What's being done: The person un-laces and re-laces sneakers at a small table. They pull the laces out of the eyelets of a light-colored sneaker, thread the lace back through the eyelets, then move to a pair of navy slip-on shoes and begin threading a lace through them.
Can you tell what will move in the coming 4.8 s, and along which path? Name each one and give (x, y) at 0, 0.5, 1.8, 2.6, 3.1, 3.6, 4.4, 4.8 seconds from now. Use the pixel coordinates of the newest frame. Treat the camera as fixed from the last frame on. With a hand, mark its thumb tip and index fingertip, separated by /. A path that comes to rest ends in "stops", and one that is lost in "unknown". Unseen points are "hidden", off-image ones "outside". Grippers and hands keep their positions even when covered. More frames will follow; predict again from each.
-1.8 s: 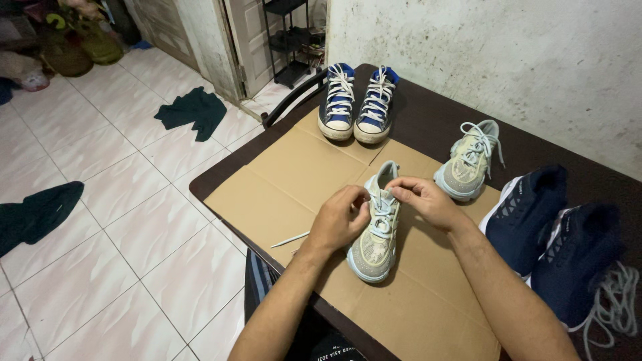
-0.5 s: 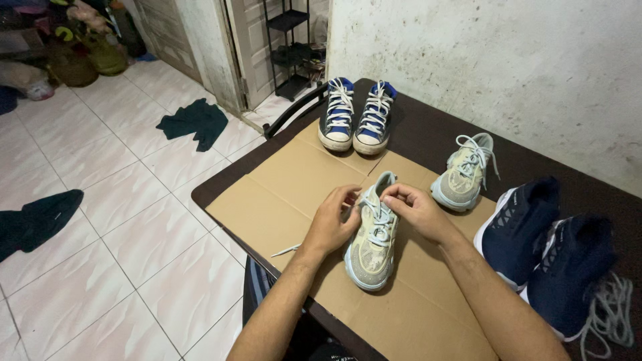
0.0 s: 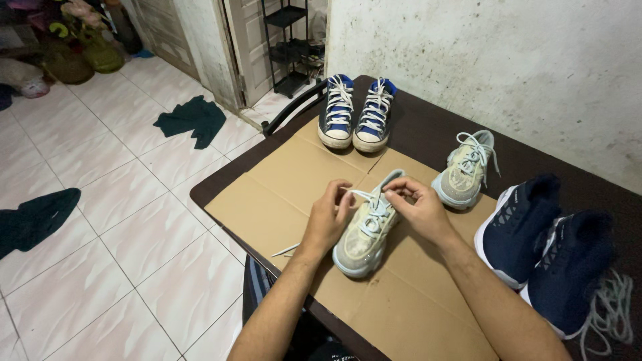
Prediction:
cream and light blue sneaker: (367, 231) (361, 227) (358, 212) (368, 229) (357, 239) stops
pale blue shoelace: (371, 208) (345, 181) (350, 198) (369, 209) (368, 217) stops
left hand: (350, 196)/(348, 188) (324, 152)/(335, 154) (377, 235)/(383, 215) (365, 208)/(366, 202) (366, 212)/(366, 205) (366, 210)/(368, 205) (371, 226)/(358, 206) (361, 228)/(360, 201)
right hand: (387, 197)/(384, 191) (389, 197)/(387, 194) (374, 219)/(373, 219) (383, 216)/(376, 214) (382, 205)/(374, 203) (381, 206)/(373, 204) (392, 209)/(393, 208) (388, 211)/(391, 212)

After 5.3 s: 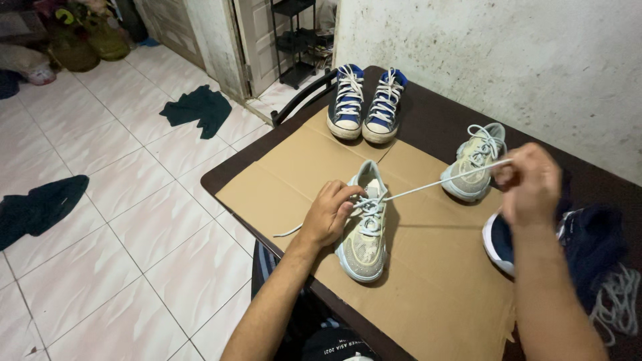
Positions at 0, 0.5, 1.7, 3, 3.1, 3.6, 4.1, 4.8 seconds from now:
pale blue shoelace: (391, 199) (367, 208) (371, 204) (378, 218) (379, 216) (378, 214) (372, 203) (368, 203)
left hand: (353, 203)/(361, 192) (368, 225)/(365, 192) (343, 196)/(347, 204) (368, 225)/(378, 211) (369, 224)/(379, 207) (375, 212)/(376, 201) (359, 197)/(357, 184) (301, 195)/(292, 200)
right hand: (517, 157)/(517, 169) (381, 204)/(384, 205) (404, 200)/(401, 216) (383, 222)/(371, 203) (391, 216)/(377, 204) (389, 225)/(379, 208) (396, 214)/(391, 201) (427, 207)/(424, 202)

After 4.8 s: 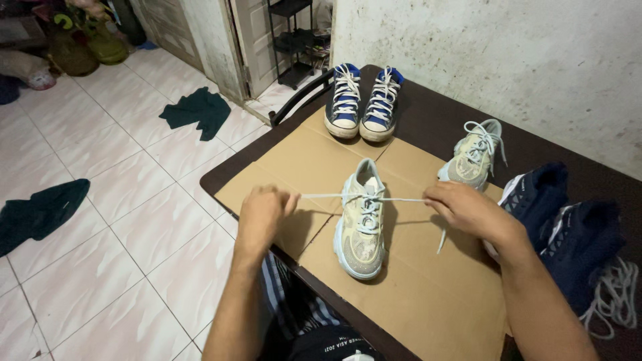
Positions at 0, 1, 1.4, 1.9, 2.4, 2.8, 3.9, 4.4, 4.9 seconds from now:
left hand: (300, 194)/(292, 199) (356, 202)/(353, 198) (369, 186)/(374, 197) (366, 196)/(378, 194) (377, 194)/(373, 192) (374, 197)/(368, 195) (370, 198)/(371, 198) (368, 196)/(370, 196) (361, 196)/(355, 188)
right hand: (426, 204)/(422, 199) (392, 205)/(392, 206) (400, 190)/(389, 201) (387, 207)/(378, 195) (382, 214)/(382, 200) (388, 202)/(385, 200) (376, 215)/(375, 206) (384, 209)/(390, 204) (395, 212)/(399, 204)

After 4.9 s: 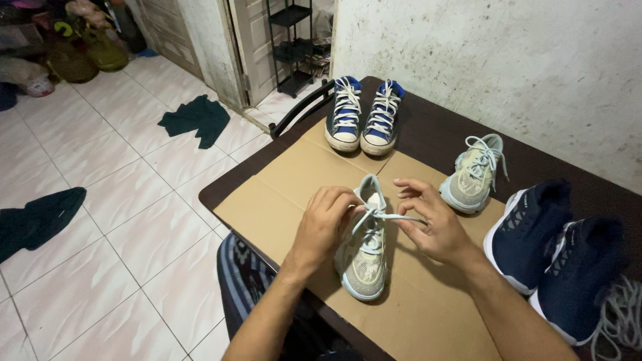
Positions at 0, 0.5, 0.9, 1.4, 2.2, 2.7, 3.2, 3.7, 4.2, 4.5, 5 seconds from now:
cream and light blue sneaker: (365, 245) (365, 245) (362, 242) (391, 199) (427, 159) (423, 151) stops
pale blue shoelace: (375, 217) (371, 223) (367, 220) (393, 182) (434, 147) (430, 137) stops
navy shoe with white sole: (527, 233) (527, 233) (527, 233) (527, 233) (527, 233) (527, 233) (516, 237) (511, 243) (347, 221) (340, 221) (340, 221)
navy shoe with white sole: (577, 278) (577, 278) (577, 278) (577, 278) (577, 278) (577, 278) (566, 277) (573, 278) (409, 244) (395, 257) (395, 257)
gray shoelace: (619, 318) (619, 318) (619, 318) (619, 318) (619, 318) (619, 318) (619, 318) (619, 318) (619, 318) (619, 318) (600, 310)
gray shoelace: (623, 311) (623, 311) (623, 311) (623, 311) (623, 311) (623, 311) (623, 311) (623, 311) (623, 311) (623, 311) (604, 300)
left hand: (363, 211)/(356, 203) (341, 222)/(334, 216) (344, 225)/(337, 214) (402, 209)/(385, 169) (414, 158)/(408, 145) (412, 172)/(412, 153) (545, 228)/(545, 201) (523, 242)/(522, 217) (363, 211)/(357, 193) (345, 207)/(340, 179) (327, 203)/(332, 191)
right hand: (396, 227)/(401, 218) (415, 231)/(414, 223) (394, 262)/(389, 214) (416, 234)/(417, 195) (420, 249)/(415, 229) (421, 240)/(417, 227) (605, 269)/(614, 260) (575, 250)/(596, 260) (414, 218)/(432, 220) (417, 233)/(433, 211) (595, 277)/outside

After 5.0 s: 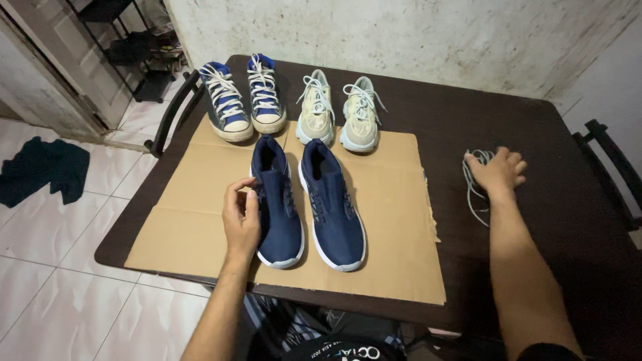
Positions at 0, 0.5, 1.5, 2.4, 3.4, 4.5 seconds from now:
gray shoelace: (478, 178) (413, 176) (323, 184) (323, 184) (323, 184) (347, 189)
gray shoelace: (478, 170) (411, 170) (368, 187) (414, 110) (418, 171) (406, 163)
left hand: (252, 193)/(252, 180) (251, 192)/(256, 184) (282, 139)/(281, 131) (392, 166)/(398, 174) (367, 139)/(371, 127) (336, 125)/(340, 111)
right hand: (467, 158)/(505, 149) (401, 156)/(399, 157) (374, 165)/(357, 152) (451, 69)/(446, 67) (422, 139)/(422, 155) (348, 155)/(342, 160)

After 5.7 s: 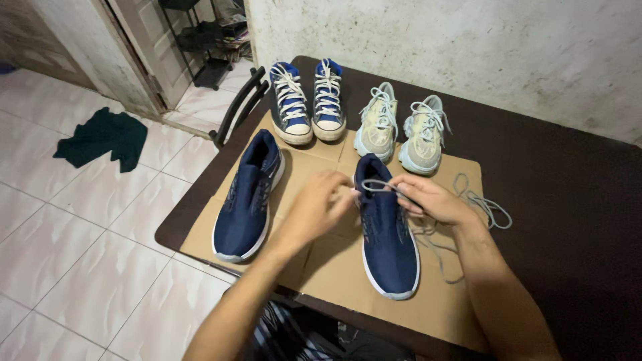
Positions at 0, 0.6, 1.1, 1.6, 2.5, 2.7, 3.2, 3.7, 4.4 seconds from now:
navy shoe with white sole: (386, 229) (386, 229) (385, 231) (354, 205) (354, 205) (354, 205) (354, 205) (361, 218) (356, 216)
gray shoelace: (411, 213) (451, 180) (475, 209) (455, 213) (403, 239) (401, 214) (428, 223) (434, 230) (426, 228)
left hand: (354, 198)/(350, 189) (367, 81)/(378, 88) (398, 202)/(393, 196) (437, 231)/(436, 209) (376, 228)/(372, 224) (361, 222)/(357, 221) (362, 242)/(346, 224) (323, 246)/(318, 211) (333, 234)/(327, 224)
right hand: (401, 186)/(391, 195) (472, 188)/(462, 194) (499, 174)/(495, 167) (461, 194)/(458, 191) (404, 225)/(404, 181) (409, 188)/(399, 198) (369, 230)/(359, 224) (359, 233)/(357, 226) (351, 225)/(349, 218)

